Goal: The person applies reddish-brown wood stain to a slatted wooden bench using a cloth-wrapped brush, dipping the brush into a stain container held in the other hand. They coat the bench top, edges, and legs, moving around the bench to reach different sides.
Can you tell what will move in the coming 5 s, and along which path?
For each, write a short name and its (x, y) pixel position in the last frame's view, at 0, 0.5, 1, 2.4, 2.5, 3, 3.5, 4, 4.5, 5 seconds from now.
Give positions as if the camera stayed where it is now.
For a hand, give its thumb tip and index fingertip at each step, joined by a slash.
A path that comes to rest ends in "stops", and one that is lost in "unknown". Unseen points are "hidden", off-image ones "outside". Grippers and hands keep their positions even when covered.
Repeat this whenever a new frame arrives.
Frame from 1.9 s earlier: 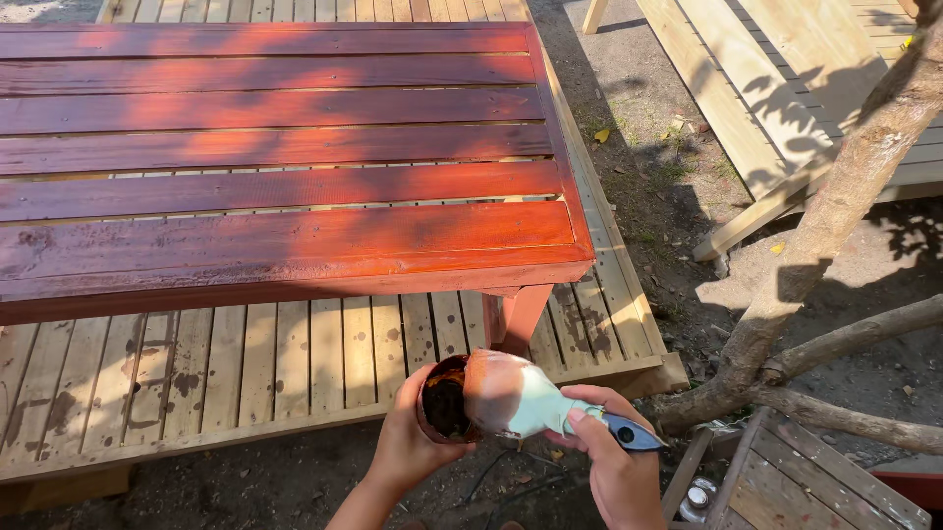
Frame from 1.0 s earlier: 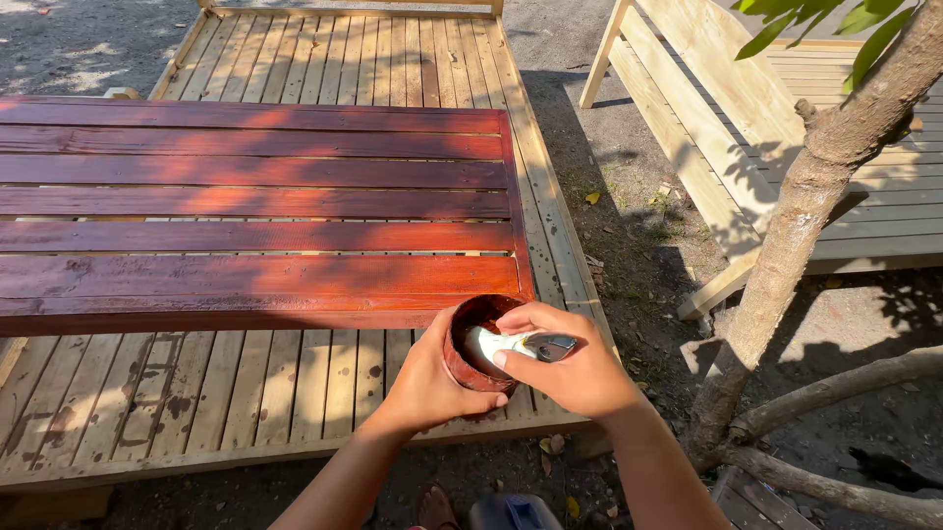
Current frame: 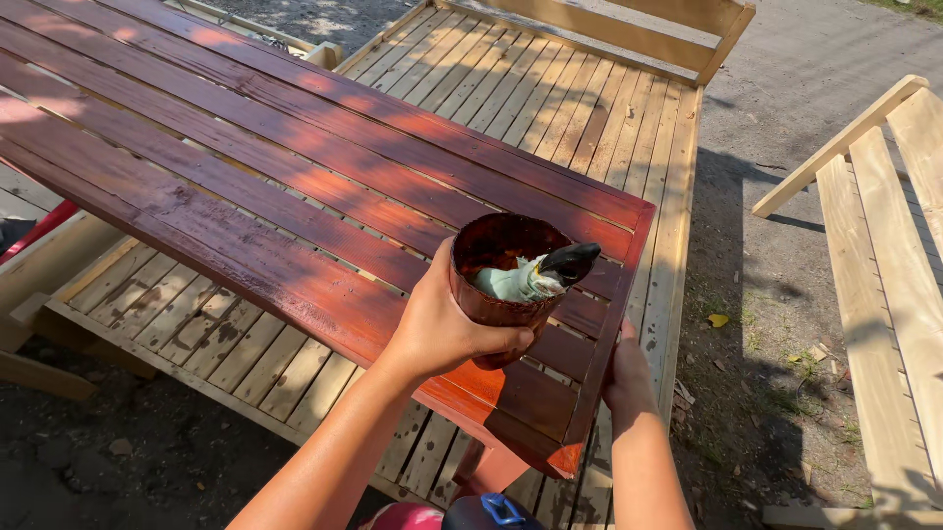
round stain container: (510, 277) (525, 241) (562, 256) (489, 511) (490, 506) outside (485, 529) (507, 528) outside (428, 523)
cloth-wrapped brush: (533, 277) (549, 242) (587, 257) outside outside outside outside outside outside (516, 505)
red-stained slatted wooden bench: (295, 184) (320, 156) (360, 177) stops
left hand: (527, 337)/(491, 240) (547, 292)/(507, 208) (574, 310)/(542, 223) outside/(499, 445) outside/(494, 440) outside/(502, 475) outside/(487, 471) outside/(507, 476) outside/(463, 497) outside/(426, 477)
right hand: (624, 312)/(592, 308) (654, 238)/(621, 257) (637, 247)/(637, 239) outside outside outside outside outside outside (513, 525)/(510, 504)

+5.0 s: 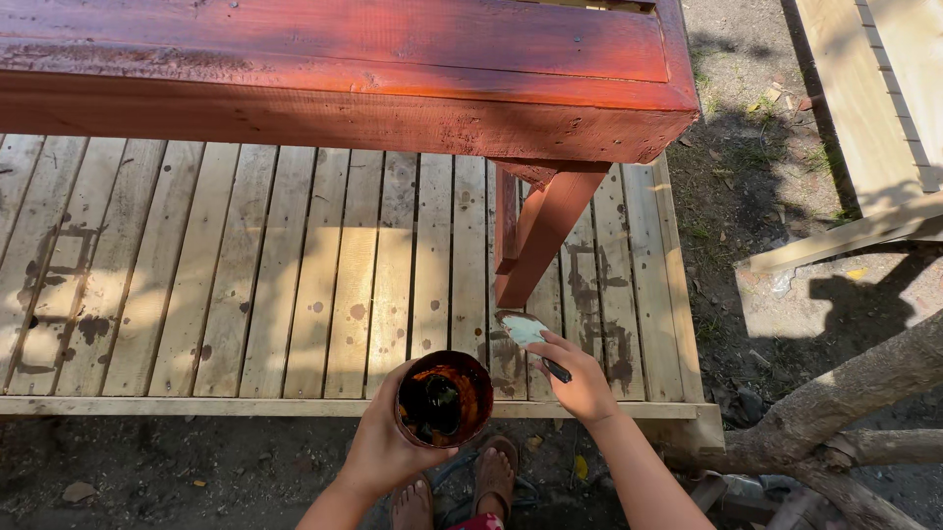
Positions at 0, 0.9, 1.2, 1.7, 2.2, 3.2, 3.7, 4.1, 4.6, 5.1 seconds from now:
round stain container: (443, 400) (448, 399) (457, 393) (451, 400) (454, 390) (447, 398) (443, 399) (444, 392) (438, 394) (446, 379)
cloth-wrapped brush: (533, 340) (556, 287) (619, 244) (597, 257) (603, 263) (548, 347) (517, 327) (568, 293) (546, 311) (641, 257)
left hand: (454, 449)/(420, 355) (466, 443)/(426, 352) (473, 439)/(434, 345) (470, 446)/(433, 354) (472, 437)/(428, 345) (464, 446)/(424, 351) (460, 448)/(417, 356) (459, 441)/(418, 349) (457, 448)/(418, 355) (468, 434)/(421, 333)
right hand: (537, 360)/(526, 342) (568, 318)/(555, 295) (626, 292)/(615, 258) (599, 320)/(581, 302) (612, 327)/(590, 310) (550, 379)/(543, 362) (523, 344)/(512, 331) (580, 325)/(571, 306) (556, 333)/(547, 316) (649, 305)/(654, 278)

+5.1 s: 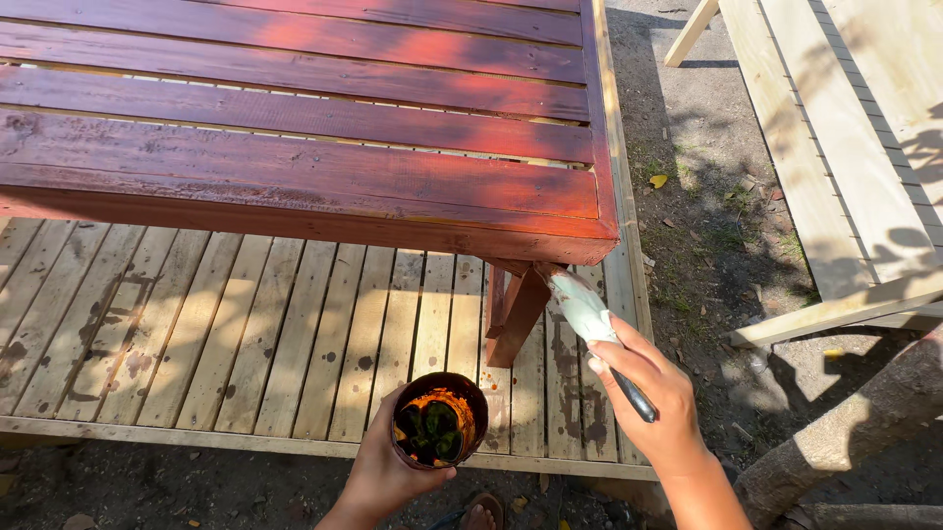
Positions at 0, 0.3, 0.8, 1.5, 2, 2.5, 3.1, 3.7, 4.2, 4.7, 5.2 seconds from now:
round stain container: (439, 421) (403, 397) (334, 335) (416, 322) (407, 310) (372, 309) (369, 313) (357, 303) (356, 303) (366, 325) (334, 347)
cloth-wrapped brush: (592, 327) (586, 353) (562, 398) (527, 349) (517, 325) (507, 316) (517, 318) (517, 332) (507, 322) (404, 384) (309, 368)
left hand: (454, 469)/(420, 380) (426, 445)/(391, 367) (332, 391)/(335, 306) (399, 381)/(418, 292) (396, 368)/(411, 276) (363, 367)/(375, 283) (360, 371)/(375, 287) (351, 363)/(364, 280) (350, 363)/(362, 276) (347, 376)/(365, 277) (324, 408)/(352, 291)
right hand: (599, 364)/(601, 343) (634, 372)/(624, 358) (588, 440)/(581, 430) (524, 398)/(543, 381) (502, 363)/(523, 342) (470, 344)/(503, 311) (490, 357)/(535, 326) (486, 371)/(510, 328) (477, 360)/(510, 326) (434, 474)/(434, 383) (351, 413)/(346, 387)

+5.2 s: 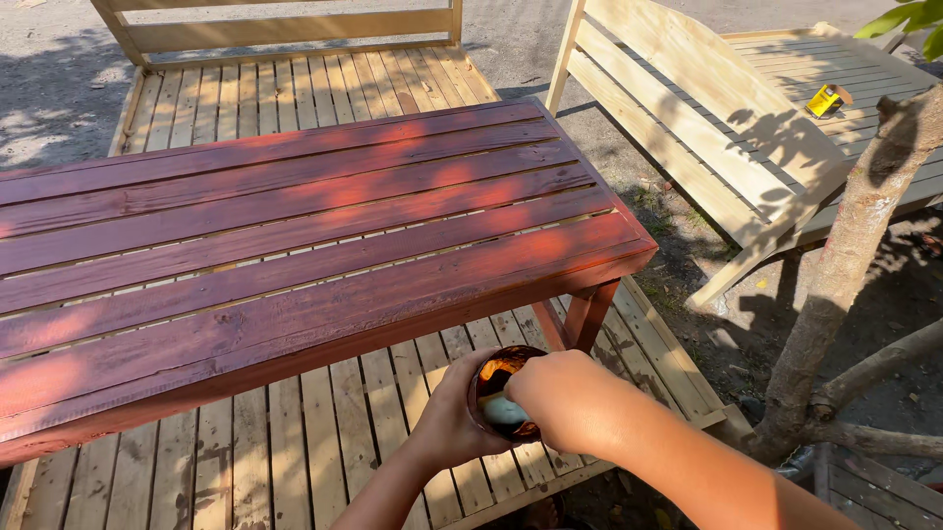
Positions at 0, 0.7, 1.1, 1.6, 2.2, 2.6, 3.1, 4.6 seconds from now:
round stain container: (504, 393) (454, 374) (475, 375) (503, 390) (531, 364) (614, 353) (606, 331) (594, 321)
cloth-wrapped brush: (505, 411) (481, 368) (515, 372) (534, 379) (613, 349) (671, 333) (668, 300) (637, 281)
left hand: (520, 441)/(496, 348) (466, 423)/(430, 340) (483, 423)/(454, 335) (509, 448)/(488, 354) (546, 415)/(528, 333) (635, 393)/(595, 320) (639, 361)/(580, 316) (628, 344)/(567, 315)
right hand: (558, 424)/(539, 411) (526, 387)/(496, 361) (563, 377)/(520, 366) (591, 403)/(546, 368) (661, 379)/(634, 351) (719, 348)/(696, 320) (699, 321)/(687, 295) (658, 292)/(656, 272)

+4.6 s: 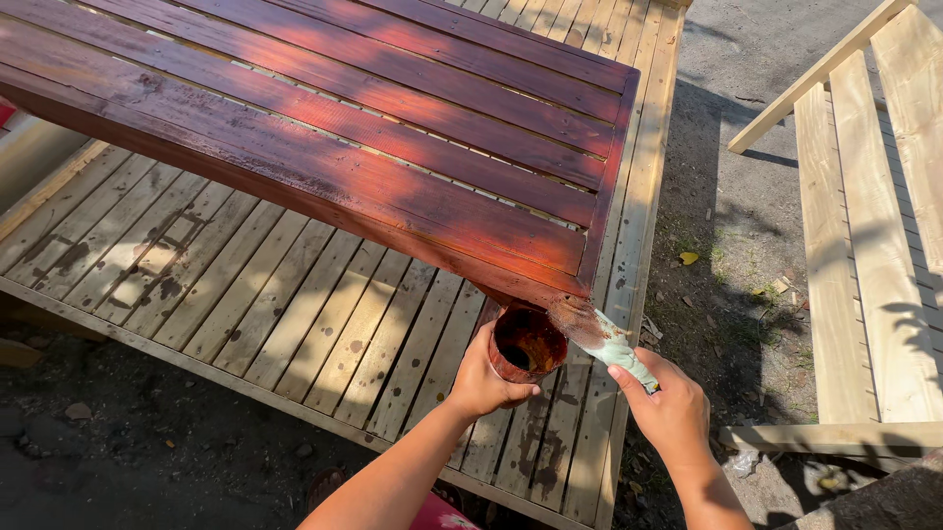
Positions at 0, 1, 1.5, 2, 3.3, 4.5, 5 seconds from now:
round stain container: (528, 344) (510, 344) (477, 332) (423, 312) (268, 264) (205, 225) (181, 216)
cloth-wrapped brush: (606, 342) (607, 341) (566, 324) (518, 307) (355, 235) (261, 228) (224, 222)
left hand: (538, 390)/(511, 319) (524, 388)/(493, 320) (492, 372)/(461, 310) (436, 355)/(410, 293) (280, 301)/(246, 253) (212, 254)/(199, 204) (180, 242)/(185, 199)
right hand: (614, 368)/(638, 350) (623, 372)/(643, 354) (578, 354)/(603, 336) (524, 335)/(552, 320) (353, 261)/(384, 251) (255, 247)/(294, 237) (217, 241)/(251, 231)

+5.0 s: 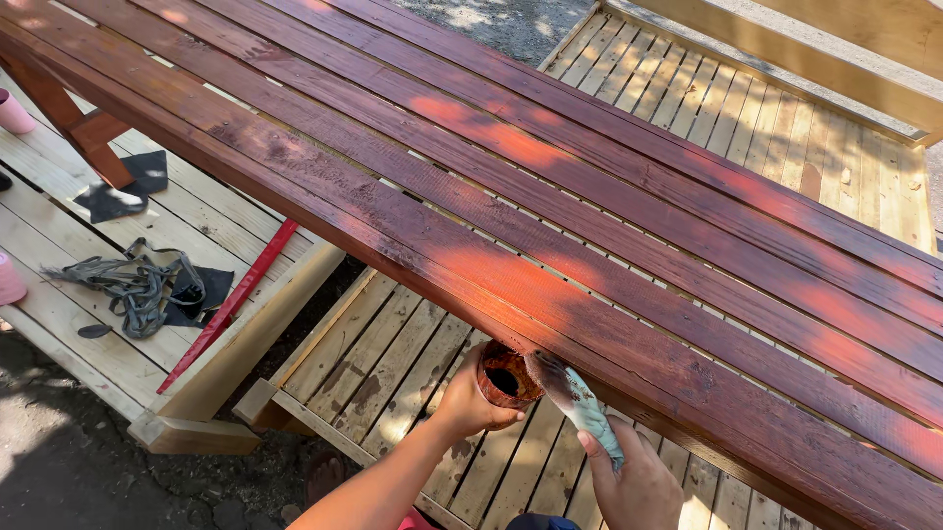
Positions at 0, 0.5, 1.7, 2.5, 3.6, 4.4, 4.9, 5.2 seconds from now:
round stain container: (510, 374) (468, 352) (361, 285) (269, 228) (223, 199) (127, 149) (69, 128) (49, 129)
cloth-wrapped brush: (578, 403) (534, 379) (408, 294) (319, 234) (273, 212) (164, 147) (107, 110) (93, 103)
left hand: (523, 417)/(502, 346) (469, 392)/(466, 323) (360, 323)/(358, 265) (276, 261)/(264, 207) (218, 225)/(229, 178) (128, 174)/(134, 129) (74, 153)/(77, 117) (57, 155)/(42, 117)
right hand: (584, 435)/(607, 420) (542, 417)/(566, 399) (403, 320)/(436, 316) (310, 252)/(342, 250) (256, 232)/(293, 237) (151, 166)/(187, 172) (96, 132)/(130, 141) (87, 125)/(121, 133)

